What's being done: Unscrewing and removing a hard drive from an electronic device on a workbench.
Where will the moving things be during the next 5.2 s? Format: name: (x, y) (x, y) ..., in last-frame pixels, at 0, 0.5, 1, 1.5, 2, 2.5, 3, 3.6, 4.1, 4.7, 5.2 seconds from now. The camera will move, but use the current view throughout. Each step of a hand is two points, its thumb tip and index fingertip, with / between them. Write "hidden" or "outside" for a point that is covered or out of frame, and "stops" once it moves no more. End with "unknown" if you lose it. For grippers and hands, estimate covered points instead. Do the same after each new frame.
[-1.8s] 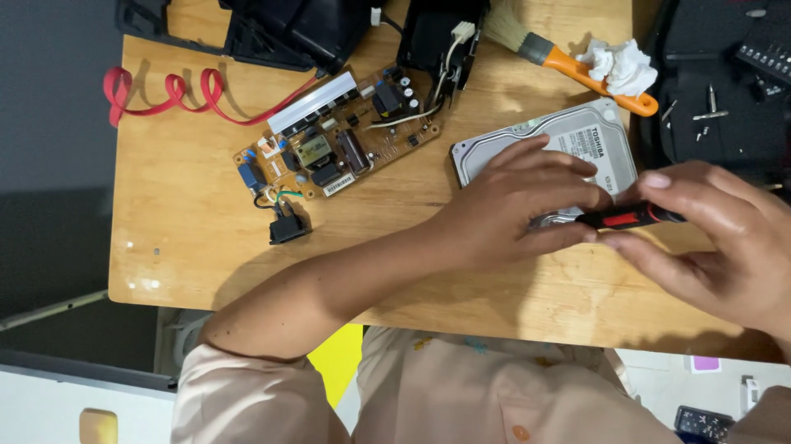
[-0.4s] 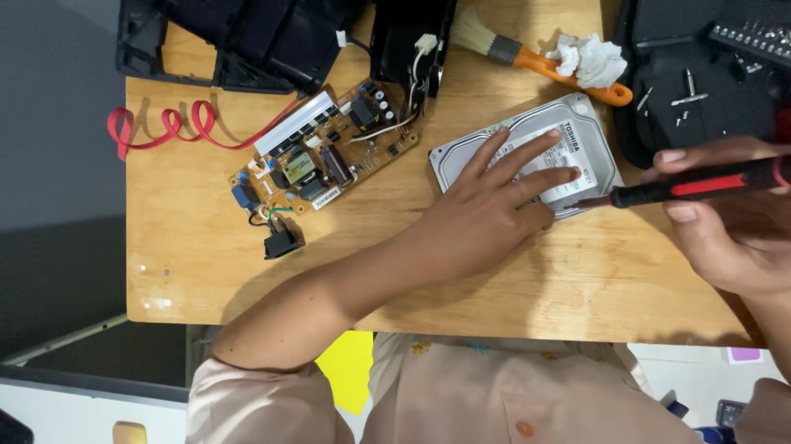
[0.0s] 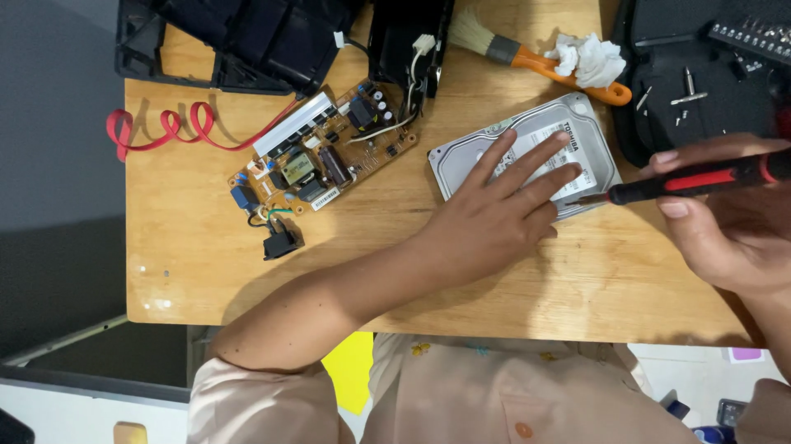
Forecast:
red and black screwdriver: (690, 181) (673, 259) (590, 268) (696, 130) (742, 142) (523, 245) (509, 248) (505, 259) (487, 266) (462, 260) (439, 254)
silver Toshiba hard drive: (525, 168) (527, 174) (527, 174) (524, 176) (536, 172) (542, 169) (545, 171) (538, 170) (530, 169) (541, 170) (539, 162)
left hand: (559, 213)/(543, 213) (550, 204)/(552, 203) (562, 224)/(569, 219) (531, 177)/(551, 163) (493, 242)/(505, 150) (474, 267)/(479, 145) (478, 264)/(477, 143) (480, 262)/(488, 157) (479, 271)/(492, 247) (480, 257)/(489, 153) (477, 260)/(486, 173)
right hand: (661, 190)/(663, 163) (619, 247)/(641, 248) (573, 254)/(573, 232) (709, 143)/(704, 115) (675, 150)/(666, 150) (538, 235)/(521, 269) (510, 249)/(499, 275) (467, 277)/(468, 283) (457, 300)/(424, 225) (521, 273)/(505, 297) (445, 248)/(430, 237)

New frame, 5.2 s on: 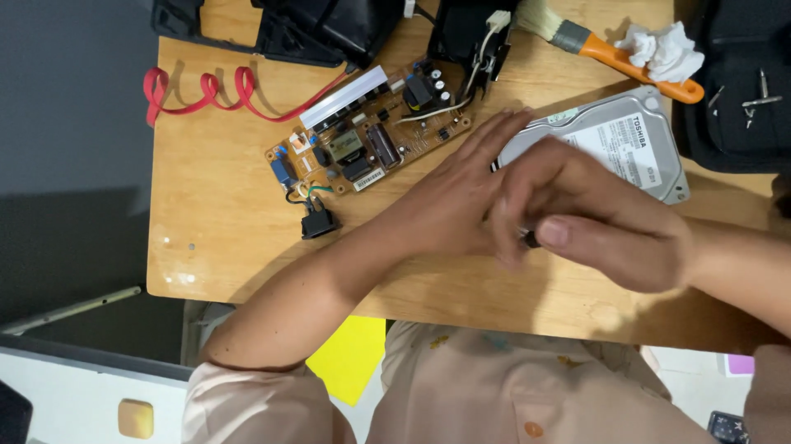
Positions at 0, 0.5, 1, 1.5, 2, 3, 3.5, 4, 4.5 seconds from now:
red and black screwdriver: (531, 237) (574, 232) (555, 246) (567, 254) (568, 253) (572, 242) (561, 254) stops
left hand: (523, 253)/(543, 163) (549, 251)/(564, 227) (541, 248)/(554, 241) (547, 255)/(579, 241) (549, 270)/(575, 218) (540, 263)/(564, 231) (542, 266)/(558, 235) (542, 272)/(555, 225) (529, 244)/(545, 230)
right hand: (546, 230)/(518, 218) (567, 255)/(564, 149) (560, 273)/(533, 223) (555, 280)/(563, 246) (561, 281)/(570, 235) (583, 269)/(529, 250) (553, 282)/(553, 233) (560, 279)/(533, 213) (559, 294)/(545, 231)

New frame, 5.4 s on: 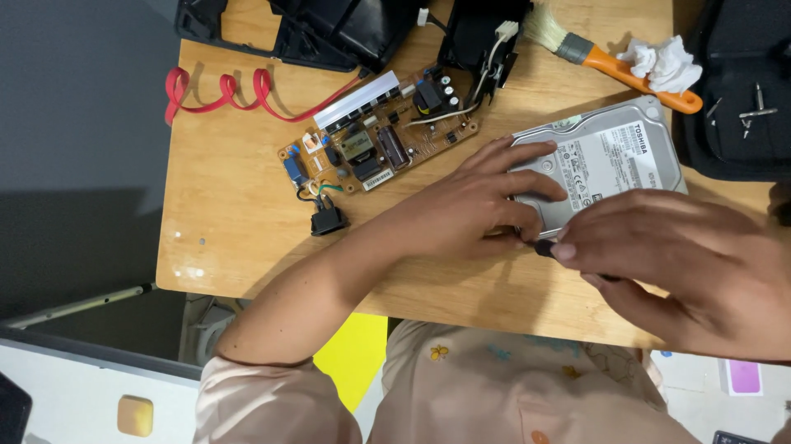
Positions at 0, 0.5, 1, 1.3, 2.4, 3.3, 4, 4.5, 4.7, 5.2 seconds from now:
red and black screwdriver: (575, 259) (689, 235) (676, 233) (770, 297) hidden hidden (561, 136) (539, 145) (540, 144) (573, 114)
silver Toshiba hard drive: (591, 168) (596, 172) (597, 171) (609, 171) (609, 170) (593, 164) (580, 187) (577, 189) (576, 189) (570, 200)
left hand: (531, 241)/(523, 240) (530, 245)/(536, 242) (534, 244)/(528, 240) (553, 242)/(554, 241) (521, 188)/(538, 153) (517, 226)/(539, 115) (498, 200)/(517, 101) (497, 204)/(518, 102) (500, 205)/(518, 103) (514, 213)/(517, 106)
right hand: (591, 273)/(563, 256) (704, 244)/(700, 215) (700, 248)/(718, 200) (704, 269)/(681, 243) (780, 143)/(764, 126) unknown

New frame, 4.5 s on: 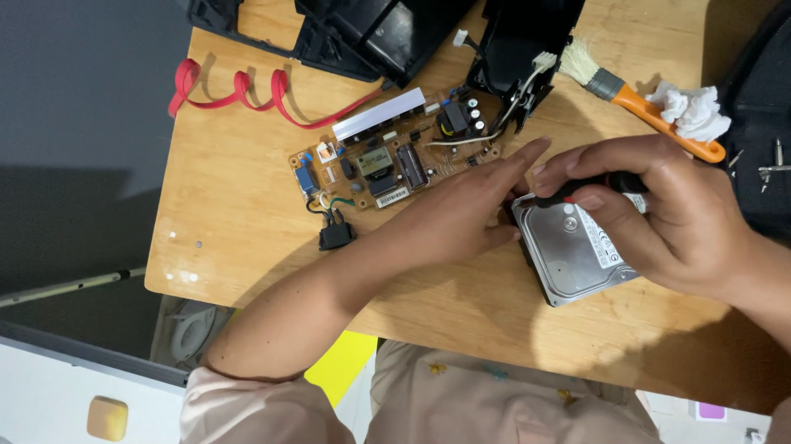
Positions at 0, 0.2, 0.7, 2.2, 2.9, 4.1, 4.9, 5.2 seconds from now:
red and black screwdriver: (578, 191) (580, 191) (625, 169) (570, 197) (556, 202) (544, 207) (544, 198) (546, 207)
silver Toshiba hard drive: (599, 231) (599, 231) (591, 240) (622, 247) (627, 251) (610, 255) (609, 254) (619, 252)
left hand: (514, 236)/(548, 136) (517, 237)/(547, 137) (531, 246)/(544, 138) (555, 217)/(542, 186) (544, 215)/(539, 182) (540, 217)/(556, 182) (550, 231)/(546, 180) (549, 215)/(540, 183)
right hand: (585, 194)/(580, 165) (578, 199)/(571, 168) (644, 173)/(605, 197) (565, 210)/(554, 193) (556, 219)/(532, 184) (570, 205)/(518, 184) (566, 214)/(519, 195) (554, 232)/(516, 185)

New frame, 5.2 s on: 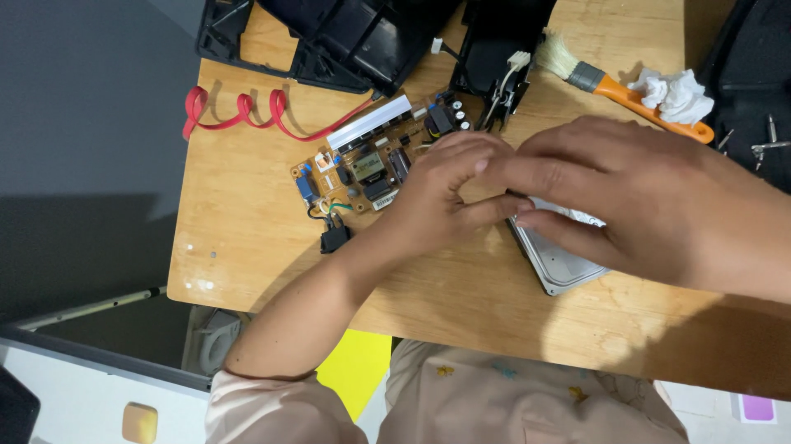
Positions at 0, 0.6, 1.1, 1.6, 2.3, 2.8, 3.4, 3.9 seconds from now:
red and black screwdriver: (517, 194) (528, 171) (528, 177) (523, 195) (519, 195) (521, 192) (529, 188) (602, 172)
silver Toshiba hard drive: (583, 229) (585, 234) (583, 234) (586, 230) (582, 227) (581, 226) (581, 226) (597, 212)
left hand: (531, 203)/(519, 174) (532, 214)/(521, 173) (529, 212)/(523, 172) (527, 211)/(531, 173) (530, 212)/(526, 163) (512, 209)/(520, 191) (495, 208)/(509, 190) (504, 202)/(511, 202)
right hand: (527, 217)/(486, 174) (544, 191)/(492, 177) (536, 194)/(491, 178) (529, 209)/(495, 163) (523, 217)/(486, 166) (547, 196)/(495, 172) (554, 197)/(502, 177) (631, 181)/(592, 134)

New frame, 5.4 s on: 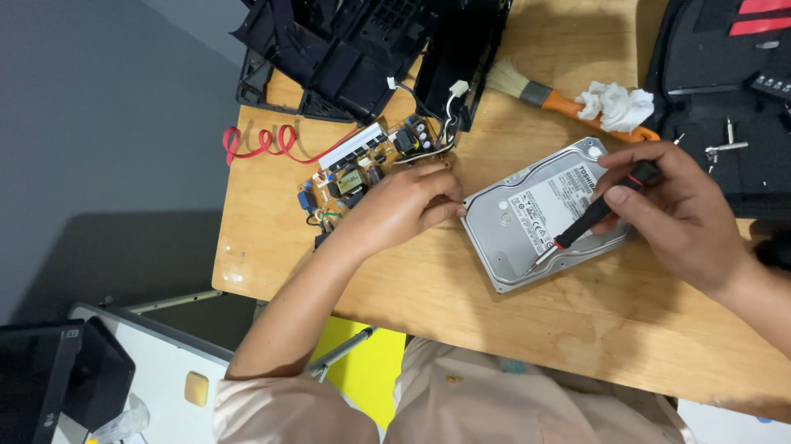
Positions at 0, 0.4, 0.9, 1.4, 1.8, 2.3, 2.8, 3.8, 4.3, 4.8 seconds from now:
red and black screwdriver: (593, 216) (594, 214) (594, 216) (593, 214) (595, 216) (568, 236) (572, 242) (738, 157) (668, 189) (639, 231)
left hand: (466, 212)/(456, 204) (458, 208)/(466, 206) (466, 207)/(450, 199) (456, 203)/(461, 203) (459, 205)/(456, 205) (587, 152)/(586, 144) (728, 167)/(734, 169) (521, 298)/(511, 181) (500, 284)/(502, 172) (494, 283)/(497, 177)
right hand: (612, 193)/(606, 163) (613, 195)/(605, 165) (609, 195)/(602, 165) (612, 194)/(604, 165) (609, 195)/(604, 166) (583, 217)/(581, 187) (583, 227)/(578, 209) outside/(783, 118) (772, 142)/(758, 161) (671, 247)/(680, 251)

